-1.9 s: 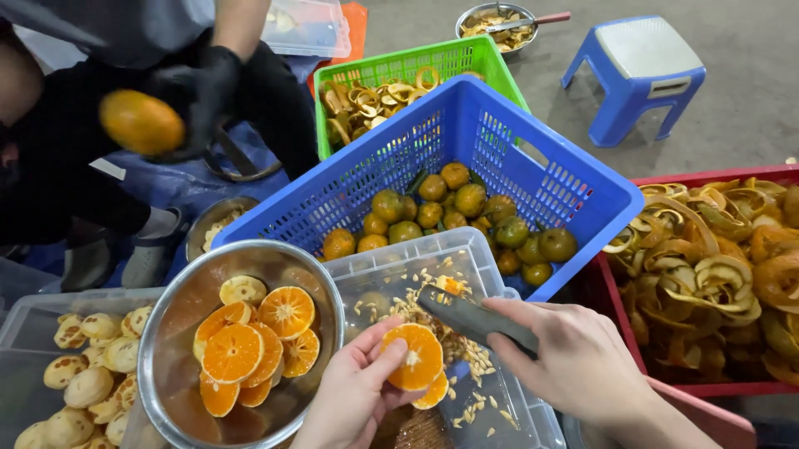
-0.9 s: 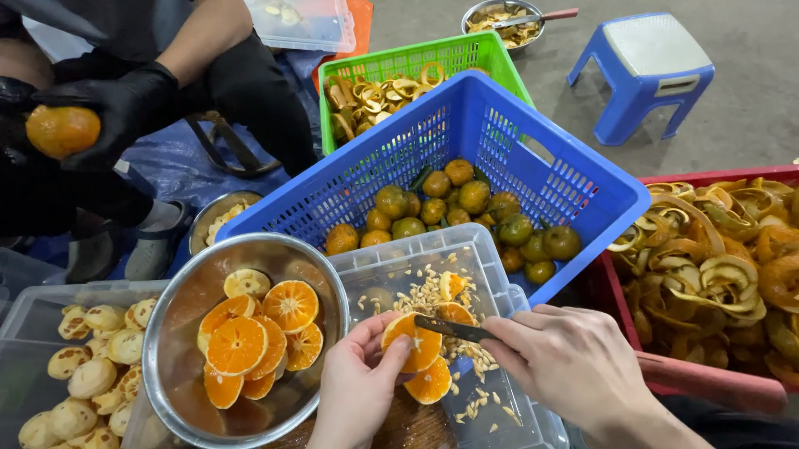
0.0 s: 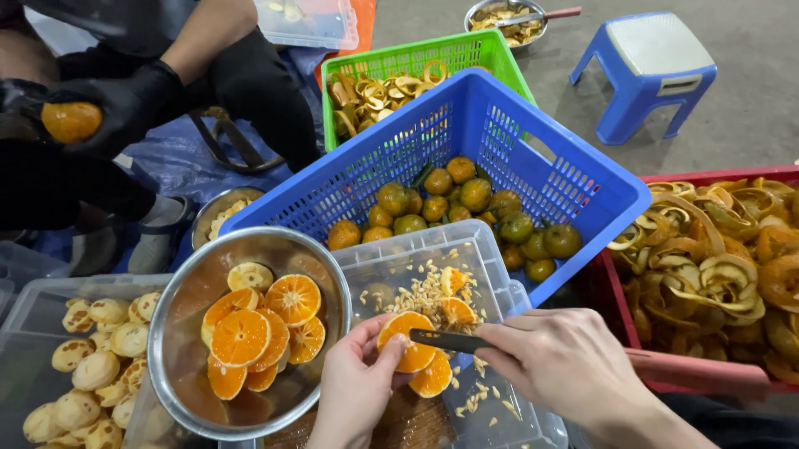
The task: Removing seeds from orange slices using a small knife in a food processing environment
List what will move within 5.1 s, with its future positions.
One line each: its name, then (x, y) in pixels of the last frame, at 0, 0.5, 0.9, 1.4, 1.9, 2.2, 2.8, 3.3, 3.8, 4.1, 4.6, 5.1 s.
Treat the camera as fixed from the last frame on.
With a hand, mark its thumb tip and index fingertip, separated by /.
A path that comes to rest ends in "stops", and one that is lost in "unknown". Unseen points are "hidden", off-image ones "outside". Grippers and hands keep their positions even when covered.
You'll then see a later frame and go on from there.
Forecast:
knife with dark blade and pink handle: (468, 343) (472, 334) (479, 331) (477, 328) (478, 328) (474, 341) (476, 330) (482, 328) (474, 340) (479, 330) (471, 342) (475, 341)
right hand: (482, 348)/(485, 336) (488, 341)/(488, 328) (494, 338)/(492, 322) (492, 335)/(495, 325) (494, 334)/(494, 320) (489, 345)/(494, 337) (491, 334)/(503, 331) (499, 331)/(503, 327) (489, 344)/(492, 334) (498, 334)/(501, 328) (488, 346)/(491, 336) (490, 343)/(491, 331)

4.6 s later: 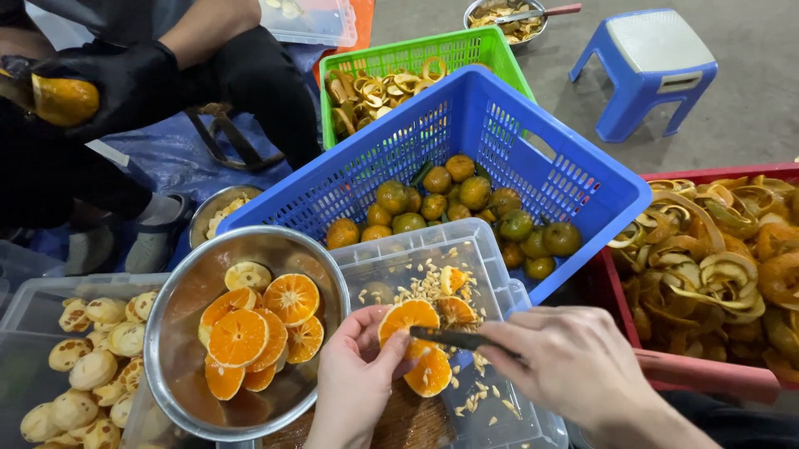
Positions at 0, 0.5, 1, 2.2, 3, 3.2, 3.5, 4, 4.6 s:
knife with dark blade and pink handle: (469, 340) (474, 339) (479, 327) (469, 339) (486, 321) (481, 327) (482, 321) (484, 317) (481, 325)
right hand: (486, 345)/(489, 335) (488, 342)/(490, 330) (494, 333)/(495, 324) (486, 343)/(488, 333) (500, 329)/(500, 320) (496, 333)/(499, 325) (495, 329)/(500, 322) (498, 326)/(498, 318) (500, 330)/(503, 326)

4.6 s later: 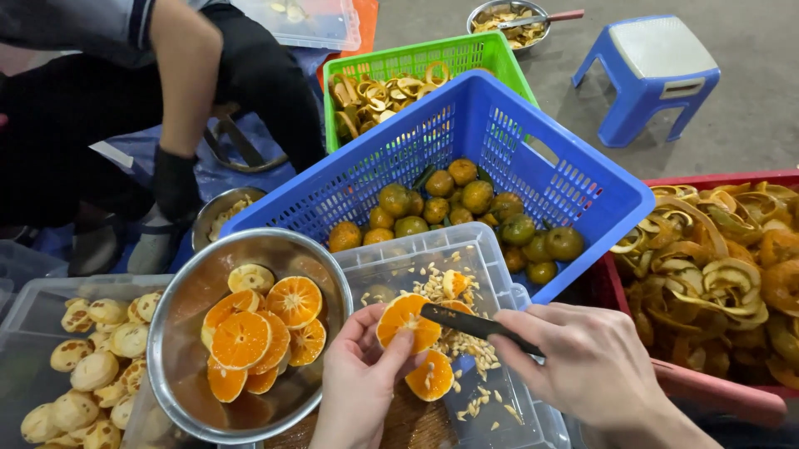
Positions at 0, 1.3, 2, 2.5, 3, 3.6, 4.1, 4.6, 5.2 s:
knife with dark blade and pink handle: (482, 328) (480, 333) (484, 325) (483, 345) (494, 308) (491, 312) (491, 340) (489, 312) (482, 321)
orange slice: (409, 324) (409, 332) (414, 331) (403, 321) (405, 320) (404, 317) (423, 316) (410, 319) (404, 317)
left hand: (408, 332)/(395, 311) (411, 336)/(400, 312) (406, 333)/(403, 308) (392, 321)/(389, 305) (393, 326)/(387, 311) (381, 316)/(387, 308) (397, 344)/(424, 327) (408, 333)/(391, 297) (409, 331)/(387, 302)
right hand: (501, 333)/(504, 329) (497, 332)/(512, 343) (504, 331)/(504, 329) (500, 352)/(493, 342) (509, 326)/(512, 302) (500, 327)/(492, 300) (482, 347)/(472, 319) (496, 327)/(485, 305) (501, 332)/(482, 296)

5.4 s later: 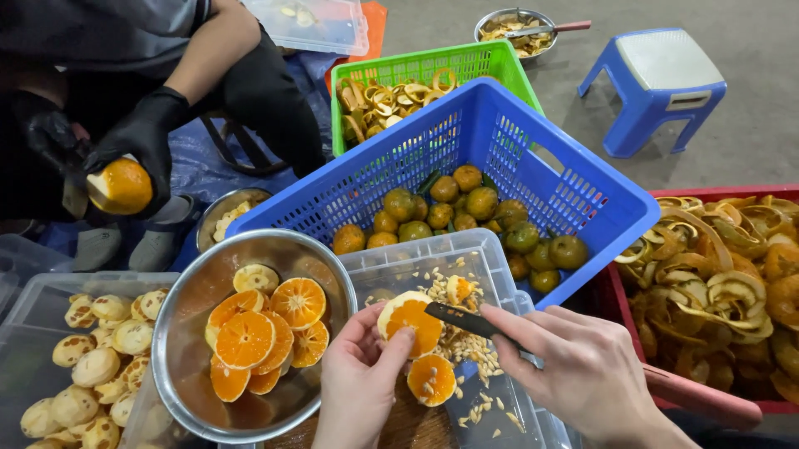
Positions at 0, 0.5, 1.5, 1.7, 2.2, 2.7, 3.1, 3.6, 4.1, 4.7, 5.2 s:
orange slice: (409, 324) (411, 329) (419, 336) (418, 340) (415, 326) (408, 320) (400, 321) (405, 322) (412, 326) (410, 314) (410, 328)
left hand: (409, 331)/(394, 304) (414, 335)/(406, 308) (416, 340)/(407, 309) (415, 340)/(410, 310) (405, 332)/(397, 305) (401, 326)/(396, 310) (406, 329)/(398, 305) (407, 334)/(393, 304) (392, 317)/(410, 312) (404, 328)/(399, 306) (395, 322)/(410, 321)
right hand: (499, 332)/(485, 311) (493, 346)/(477, 322) (496, 340)/(482, 325) (494, 345)/(476, 327) (497, 347)/(478, 326) (500, 346)/(482, 316) (501, 341)/(483, 313) (501, 339)/(488, 310) (501, 340)/(489, 308) (508, 338)/(495, 309) (501, 344)/(490, 315)

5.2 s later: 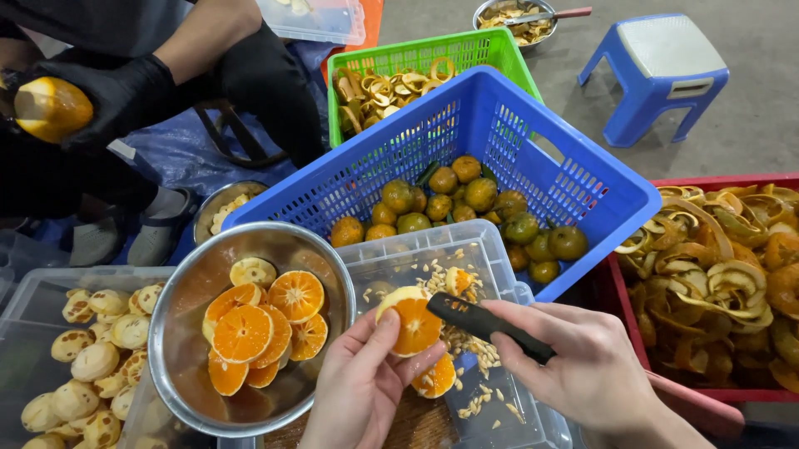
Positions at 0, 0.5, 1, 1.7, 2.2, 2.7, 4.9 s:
knife with dark blade and pink handle: (487, 324) (503, 310) (498, 310) (494, 319) (394, 428) (396, 376) hidden
orange slice: (408, 321) (313, 311) (213, 348) stops
orange slice: (433, 375) (433, 375) (433, 373) (414, 347) (375, 306) (377, 305) (259, 281)
left hand: (393, 315)/(408, 313) (300, 303)/(303, 282) (402, 368)/(428, 333) (404, 353)/(419, 332) (365, 311)/(362, 284) (366, 315)/(359, 282) unknown
right hand: (500, 336)/(489, 306) (518, 330)/(500, 293) (511, 325)/(501, 307) (504, 337)/(500, 309) (420, 427)/(419, 418) (413, 377)/(419, 366) unknown

